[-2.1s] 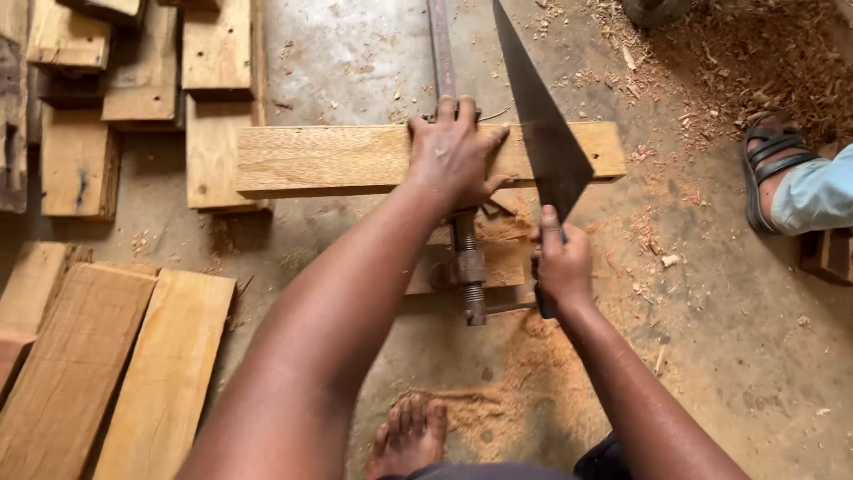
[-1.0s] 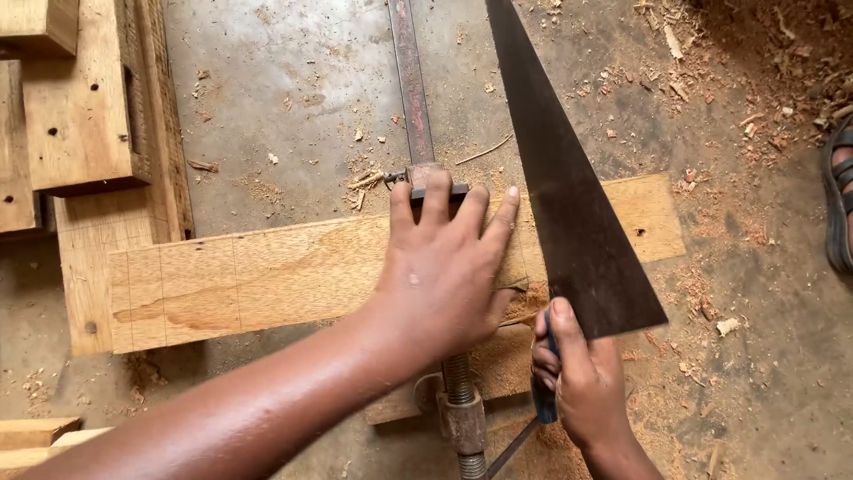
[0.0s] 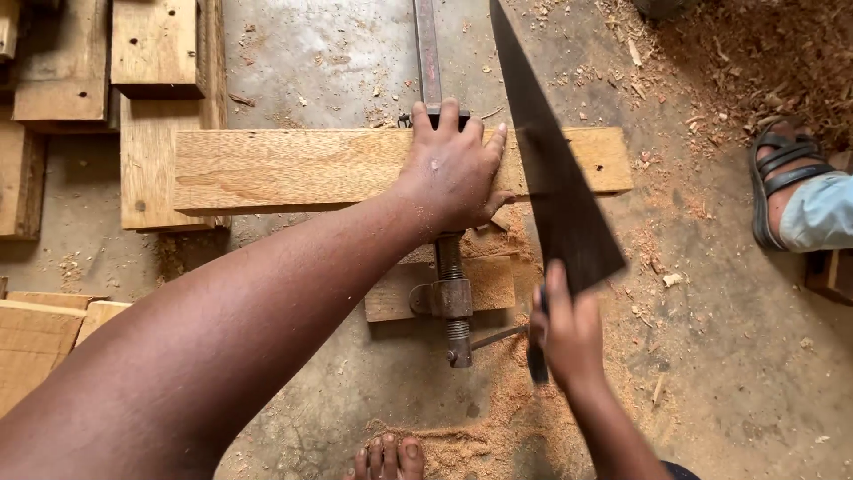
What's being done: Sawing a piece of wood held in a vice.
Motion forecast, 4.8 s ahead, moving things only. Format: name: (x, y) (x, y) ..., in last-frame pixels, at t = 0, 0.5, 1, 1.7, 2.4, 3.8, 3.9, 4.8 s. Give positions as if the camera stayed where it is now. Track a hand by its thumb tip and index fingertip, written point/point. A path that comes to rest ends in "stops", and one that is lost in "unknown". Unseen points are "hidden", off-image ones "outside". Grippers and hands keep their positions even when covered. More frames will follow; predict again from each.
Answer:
hand saw with blue handle: (560, 187) (566, 228) (555, 143) (558, 156) (554, 151) (595, 239) (565, 190) (567, 142)
left hand: (501, 195)/(494, 124) (502, 193)/(503, 125) (497, 196)/(495, 125) (499, 197)/(497, 128) (504, 198)/(503, 125) (490, 185)/(492, 136) (494, 198)/(489, 150) (519, 201)/(495, 140)
right hand: (554, 270)/(542, 310) (554, 317)/(541, 353) (546, 202)/(534, 243) (544, 227)/(536, 272) (546, 216)/(540, 265) (594, 355)/(576, 379) (543, 294)/(542, 259) (568, 210)/(553, 247)

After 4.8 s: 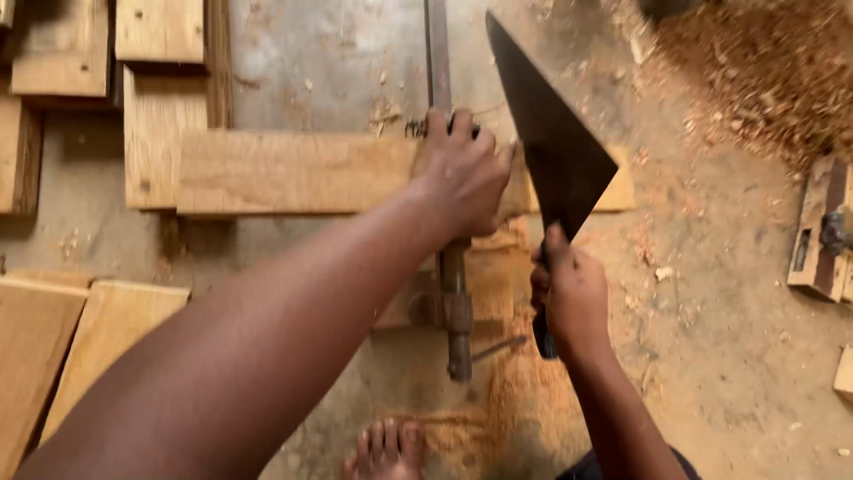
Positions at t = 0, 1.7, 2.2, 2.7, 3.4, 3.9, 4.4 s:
hand saw with blue handle: (562, 160) hidden hidden (666, 247) (557, 187) (539, 166) (536, 182)
left hand: (513, 216)/(491, 153) (560, 254)/(574, 217) (543, 214)/(514, 149) (527, 133)/(507, 142) (500, 198)/(484, 111) (492, 197)/(478, 121) (493, 206)/(476, 129)

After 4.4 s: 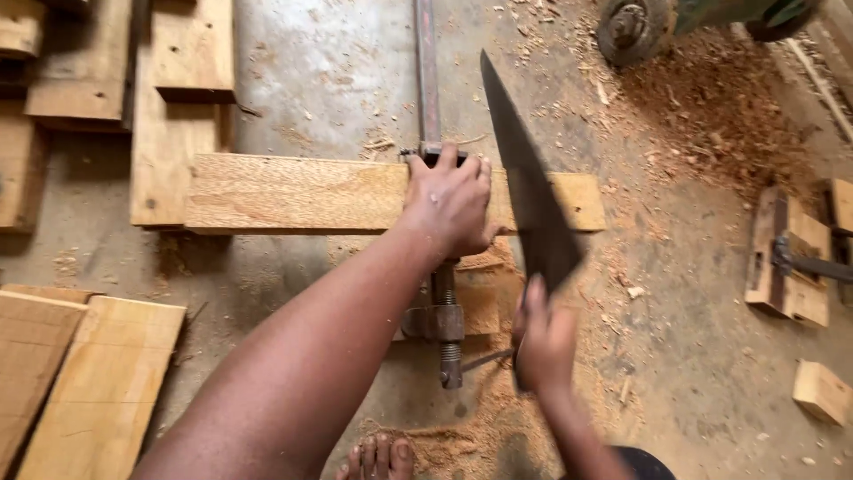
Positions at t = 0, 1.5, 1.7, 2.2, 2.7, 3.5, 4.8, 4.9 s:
hand saw with blue handle: (536, 211) (531, 173) (539, 172) (573, 303) (590, 304) (587, 299) (531, 166) (532, 171)
left hand: (498, 234)/(480, 163) (496, 236)/(473, 171) (500, 228)/(478, 167) (499, 225)/(475, 176) (493, 223)/(465, 184) (480, 205)/(457, 182) (490, 222)/(464, 181) (491, 218)/(479, 155)
right hand: (531, 290)/(521, 322) (533, 237)/(520, 274) (534, 246)/(518, 279) (584, 414)/(566, 434) (596, 420)/(581, 450) (597, 420)/(573, 450) (528, 238)/(516, 267) (529, 247)/(515, 276)

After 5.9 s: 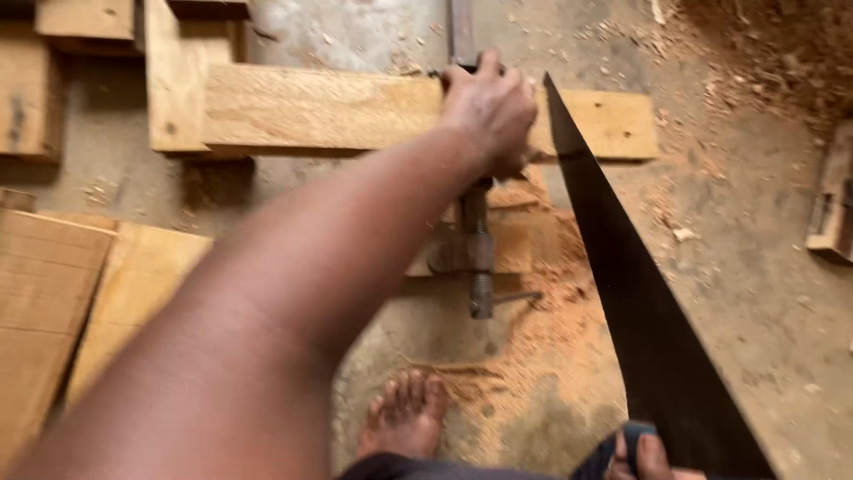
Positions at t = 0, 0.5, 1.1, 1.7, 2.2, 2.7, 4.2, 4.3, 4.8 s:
hand saw with blue handle: (637, 293) (580, 180) (577, 142) (577, 133) (640, 236) (591, 120) (592, 178) (574, 139) (588, 149)
left hand: (526, 153)/(508, 114) (531, 165)/(521, 92) (517, 164)/(514, 94) (535, 169)/(523, 104) (548, 160)/(531, 112) (528, 158)/(524, 99) (532, 157)/(531, 100) (519, 152)/(527, 101) (534, 152)/(540, 100)
right hand: (637, 434)/(629, 440) (574, 281)/(567, 326) (564, 224)/(545, 260) (565, 209)/(555, 251) (619, 369)/(630, 338) (575, 207)/(560, 236) (585, 258)/(573, 295) (565, 215)/(562, 256) (580, 224)/(574, 267)

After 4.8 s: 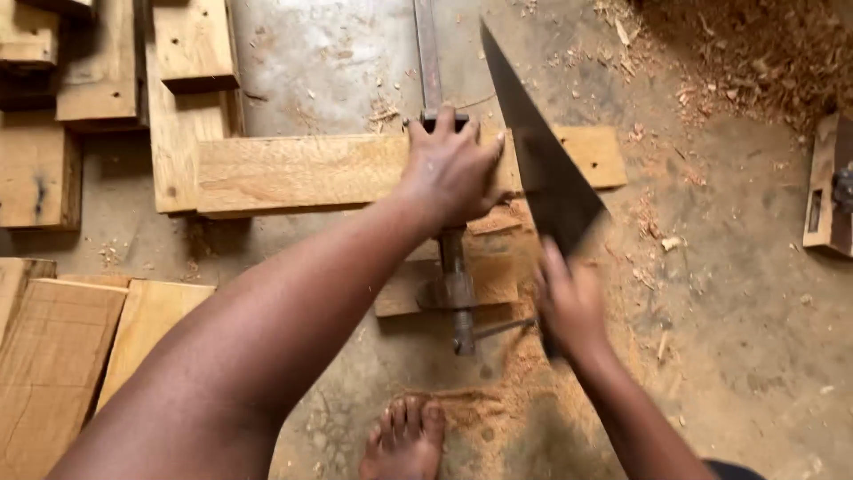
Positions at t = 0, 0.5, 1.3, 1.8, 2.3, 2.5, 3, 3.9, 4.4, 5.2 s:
hand saw with blue handle: (553, 180) (550, 167) (556, 245) (541, 152) (549, 146) (554, 208) (551, 131) (584, 267) (538, 156) (552, 184)
left hand: (500, 187)/(501, 136) (498, 192)/(499, 133) (507, 184)/(491, 145) (493, 167)/(490, 125) (494, 165)/(485, 141) (505, 154)/(490, 124) (478, 173)/(486, 129) (492, 173)/(489, 121) (500, 182)/(506, 111) (502, 175)/(499, 120)
right hand: (550, 254)/(549, 295) (546, 244)/(537, 277) (563, 331)/(547, 357) (528, 221)/(529, 262) (541, 219)/(536, 258) (553, 293)/(549, 335) (539, 205)/(531, 245) (592, 376)/(575, 391) (534, 228)/(521, 257) (530, 309)/(540, 276)

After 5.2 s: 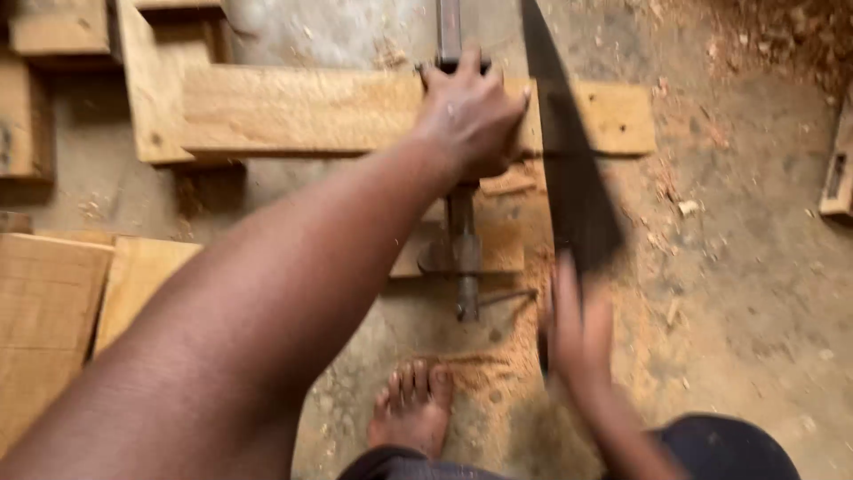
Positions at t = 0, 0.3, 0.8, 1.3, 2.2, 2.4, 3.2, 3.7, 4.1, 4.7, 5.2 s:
hand saw with blue handle: (573, 171) (612, 221) (599, 258) (622, 290) (563, 133) (575, 141) (566, 163) (548, 153) (547, 159) (545, 166) (562, 147)
left hand: (524, 163)/(519, 105) (516, 150)/(505, 103) (520, 164)/(506, 107) (517, 156)/(499, 129) (521, 166)/(518, 107) (524, 177)/(527, 111) (534, 181)/(540, 77) (527, 203)/(506, 204) (503, 154)/(506, 108) (531, 145)/(540, 85) (532, 157)/(520, 71)
right hand: (551, 301)/(560, 267) (588, 356)/(598, 316) (609, 372)/(598, 368) (614, 414)/(603, 438) (552, 205)/(541, 247) (574, 219)/(553, 258) (563, 254)/(551, 273) (550, 243)/(539, 251) unknown

